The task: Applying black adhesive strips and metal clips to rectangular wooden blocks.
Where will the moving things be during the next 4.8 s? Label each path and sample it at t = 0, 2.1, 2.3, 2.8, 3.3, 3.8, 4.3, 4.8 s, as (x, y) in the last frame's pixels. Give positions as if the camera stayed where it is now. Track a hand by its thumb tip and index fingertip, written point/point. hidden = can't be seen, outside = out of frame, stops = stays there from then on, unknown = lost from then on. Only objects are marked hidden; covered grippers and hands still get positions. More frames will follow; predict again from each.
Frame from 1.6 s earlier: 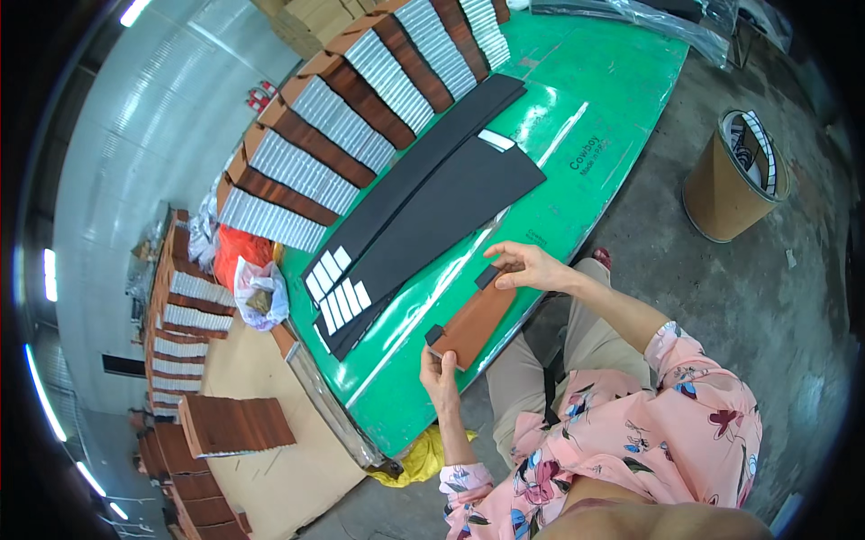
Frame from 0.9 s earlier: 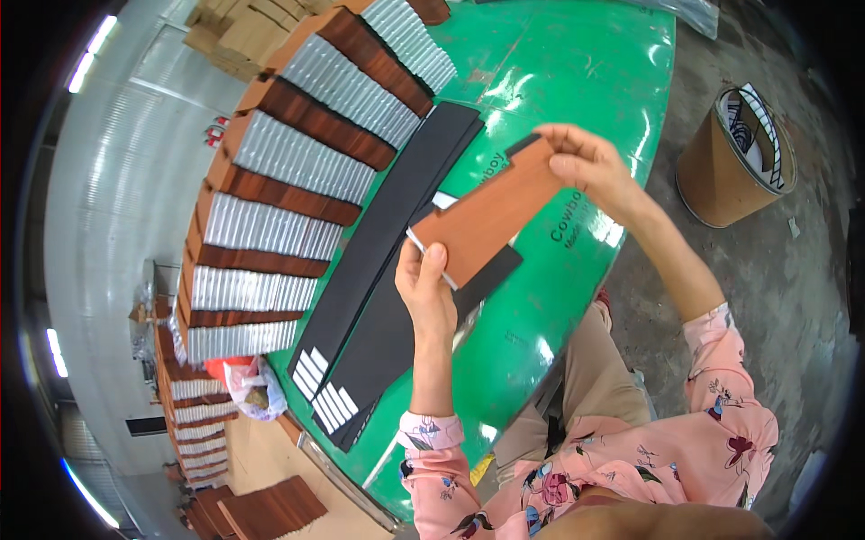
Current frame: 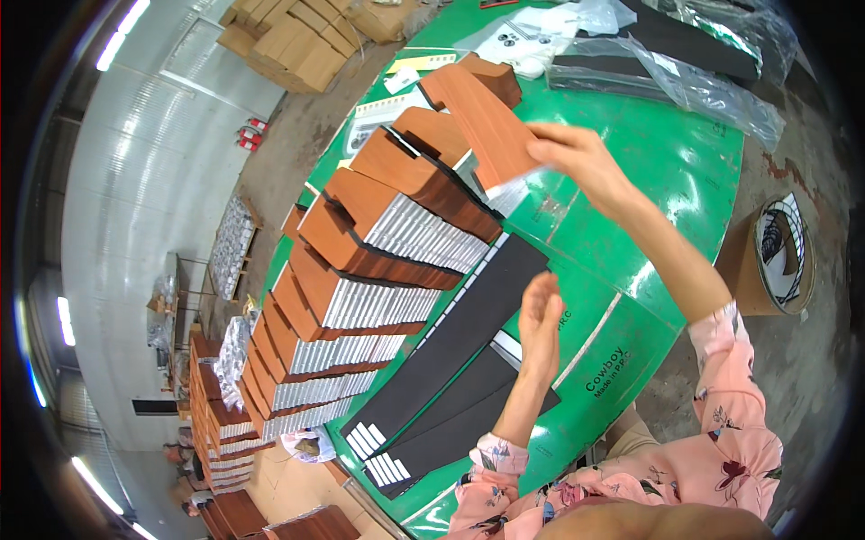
left hand: (557, 296)/(544, 274) (406, 533)/(400, 530) outside outside outside outside outside (361, 534)/(353, 537)
right hand: (531, 147)/(522, 131) (566, 310)/(556, 297) (551, 405)/(546, 393) (531, 432)/(529, 424) (538, 435)/(534, 430) (539, 438)/(533, 434) (539, 442)/(533, 438) (445, 498)/(445, 494)

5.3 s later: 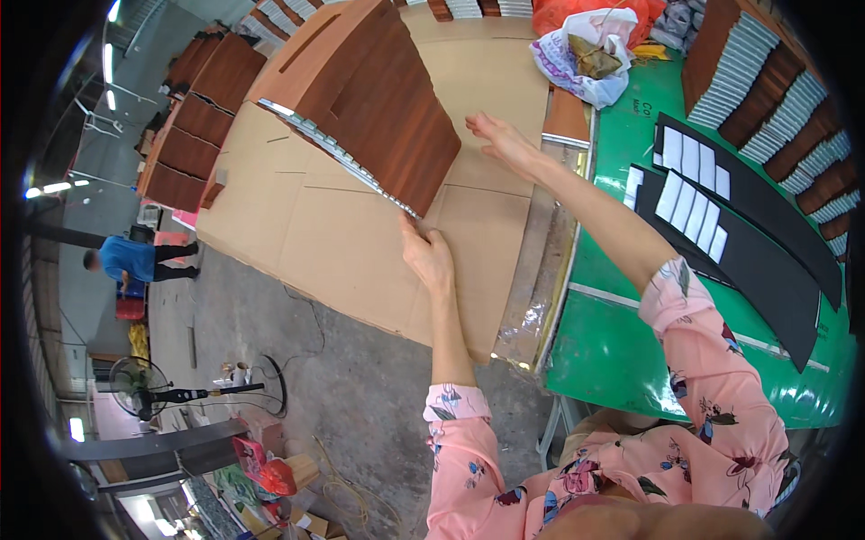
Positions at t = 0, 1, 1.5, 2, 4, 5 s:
stack of wooden blocks: (365, 108) (406, 129) (447, 170) (511, 210) (558, 284) (571, 273)
notched wooden block: hidden hidden hidden hidden (623, 286) (676, 347)
left hand: (428, 233)/(401, 210) (420, 234)/(418, 226) (467, 285)/(460, 280) (512, 332)/(494, 318) (618, 349)/(614, 327) (662, 366)/(666, 351)
right hand: (475, 113)/(468, 119) (489, 140)/(484, 142) (527, 179)/(515, 179) (544, 204)/(528, 207) (635, 214)/(617, 211) (708, 360)/(727, 332)

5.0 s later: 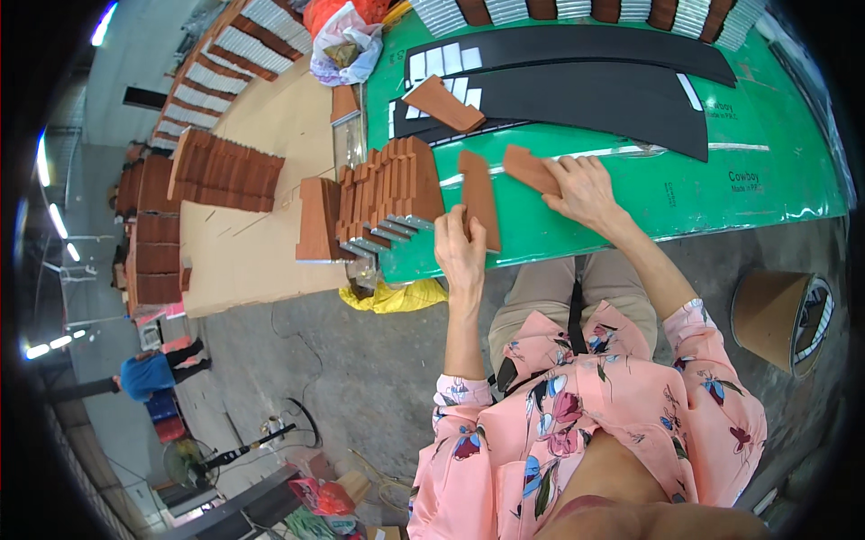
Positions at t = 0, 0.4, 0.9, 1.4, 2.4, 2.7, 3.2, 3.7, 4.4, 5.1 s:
notched wooden block: (541, 175) (541, 194) (548, 197) (548, 197) (542, 196) (552, 200) (573, 186) (575, 193) (578, 201) (576, 194)
notched wooden block: (443, 104) (443, 104) (442, 104) (549, 127) (386, 191) stops
notched wooden block: (478, 200) (445, 194) (443, 199) (366, 185) (358, 210) stops
small black adhesive pad: hidden hidden hidden hidden hidden hidden hidden hidden (488, 92) (554, 138)
left hand: (471, 220)/(462, 206) (447, 214)/(431, 199) (451, 233)/(411, 222) (353, 215)/(325, 218) (510, 209)/(497, 187) (530, 206)/(514, 185) (583, 250)/(590, 236) (540, 210)/(532, 194) (548, 221)/(541, 200) (542, 215)/(533, 194)
right hand: (548, 199)/(546, 162) (533, 181)/(533, 153) (466, 135)/(463, 108) (584, 163)/(581, 142) (560, 224)/(559, 179) (589, 207)/(581, 181) (602, 208)/(592, 174) (556, 142)/(543, 128) (494, 92)/(494, 91) (559, 137)/(549, 135)

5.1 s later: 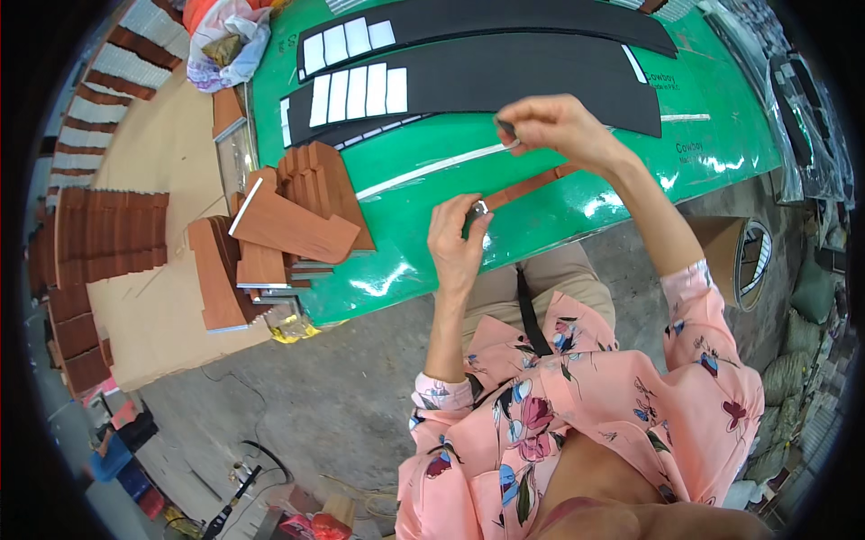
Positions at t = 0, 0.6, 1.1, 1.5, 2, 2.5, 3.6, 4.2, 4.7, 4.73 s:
notched wooden block: (524, 188) (526, 192) (524, 193) (523, 193) (523, 190) (538, 183) (528, 203) stops
small black adhesive pad: (506, 130) (504, 203) (498, 207) (497, 207) (499, 199) hidden hidden hidden hidden hidden
left hand: (489, 218)/(476, 196) (498, 215)/(483, 197) (498, 216)/(483, 198) (498, 215)/(483, 198) (498, 212)/(482, 195) (486, 212)/(493, 198) (511, 237)/(518, 221) stops
right hand: (515, 128)/(498, 126) (517, 209)/(510, 191) (513, 210)/(505, 196) (511, 211)/(503, 196) (519, 200)/(510, 183) (521, 211)/(511, 201) (392, 31)/(391, 25) (398, 29)/(396, 26) (396, 15)/(401, 13) (398, 11)/(404, 10)

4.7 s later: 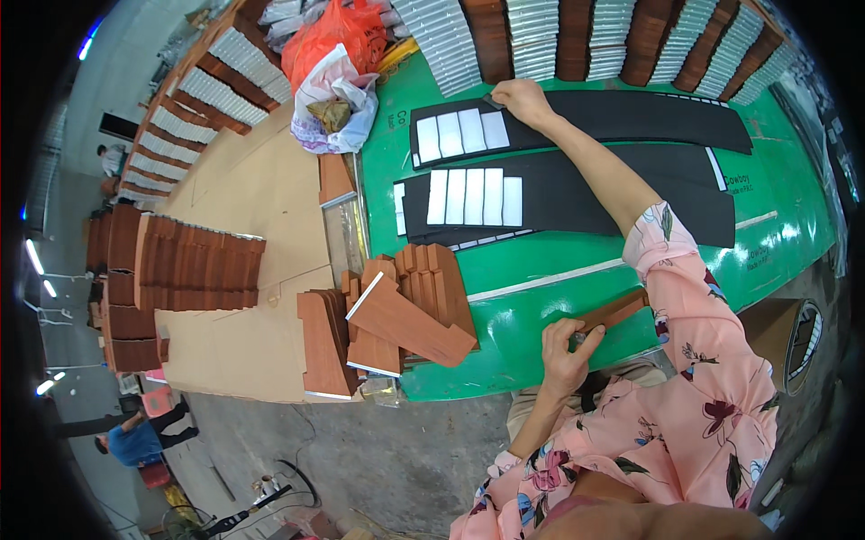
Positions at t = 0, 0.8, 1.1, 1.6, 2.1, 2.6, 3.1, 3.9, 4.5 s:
notched wooden block: (611, 315) (578, 311) (566, 308) (562, 310) (560, 311) (558, 311) (561, 303) (575, 285) (597, 253)
small black adhesive pad: hidden (533, 314) (525, 312) (529, 316) (527, 316) (525, 316) (525, 310) (535, 282) hidden
small black adhesive pad: (493, 100) (646, 294) (623, 305) (610, 306) (609, 306) (607, 307) (610, 299) (617, 271) hidden
left hand: (589, 337)/(599, 328) (560, 329)/(569, 317) (582, 321)/(592, 307) (588, 322)/(596, 310) unknown
right hand: (496, 99)/(501, 98) (647, 301)/(639, 287) (626, 315)/(630, 298) (618, 316)/(618, 301) (618, 314)/(616, 300) (615, 315)/(615, 304) (632, 305)/(628, 284) (618, 283)/(617, 263) (609, 302)/(603, 282)

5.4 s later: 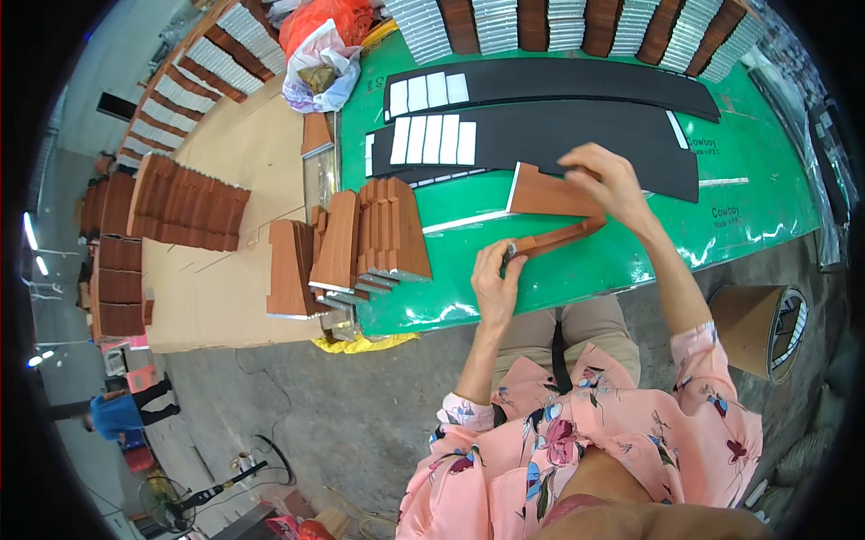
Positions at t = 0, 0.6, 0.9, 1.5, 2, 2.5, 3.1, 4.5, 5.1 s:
small black adhesive pad: hidden (479, 122) (485, 117) (549, 239) (531, 254) (531, 252) (531, 251) hidden hidden
small black adhesive pad: hidden hidden hidden hidden hidden hidden hidden (462, 76) (483, 60)
left hand: (526, 259)/(514, 242) (534, 270)/(524, 253) (536, 271)/(526, 253) (534, 261)/(521, 241) (533, 263)/(519, 247) (533, 265)/(521, 250) (529, 260)/(518, 247) (541, 277)/(546, 262) (540, 270)/(546, 257)
right hand: (571, 180)/(565, 164) (480, 124)/(483, 120) (484, 110)/(487, 111) (556, 242)/(547, 228) (540, 260)/(537, 245) unknown

